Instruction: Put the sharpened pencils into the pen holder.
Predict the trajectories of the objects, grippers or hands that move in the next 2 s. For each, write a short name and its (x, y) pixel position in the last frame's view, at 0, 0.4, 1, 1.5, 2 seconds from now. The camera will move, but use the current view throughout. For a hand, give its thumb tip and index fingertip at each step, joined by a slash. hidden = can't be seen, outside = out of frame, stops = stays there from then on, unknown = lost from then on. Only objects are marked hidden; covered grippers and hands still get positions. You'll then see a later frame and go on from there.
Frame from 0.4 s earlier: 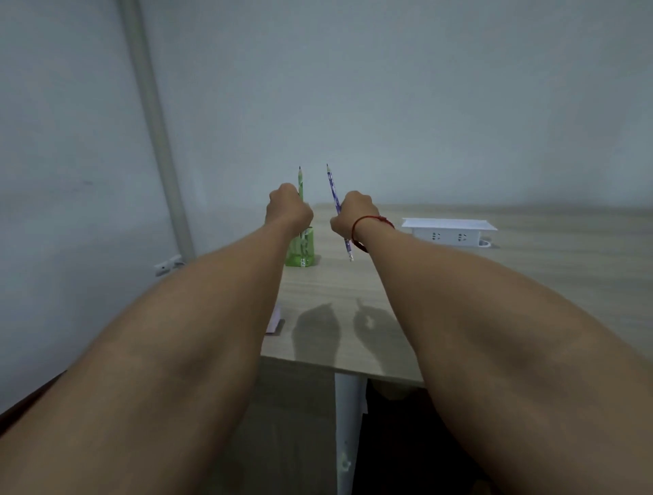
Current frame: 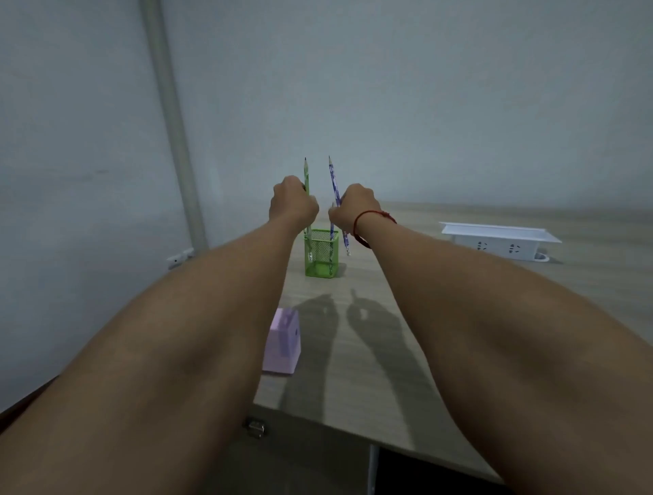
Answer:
green pencil: (307, 203) (299, 195) (301, 230) (306, 240) (303, 244)
purple patterned pencil: (339, 205) (328, 192) (324, 225) (320, 240) (322, 246)
left hand: (308, 197)/(303, 196) (298, 186)/(290, 175) (296, 211)/(295, 213) (303, 215)/(303, 209) (297, 227)/(286, 227)
right hand: (336, 208)/(343, 211) (323, 190)/(330, 184) (324, 215)/(332, 206) (325, 218)/(328, 214) (330, 229)/(333, 231)

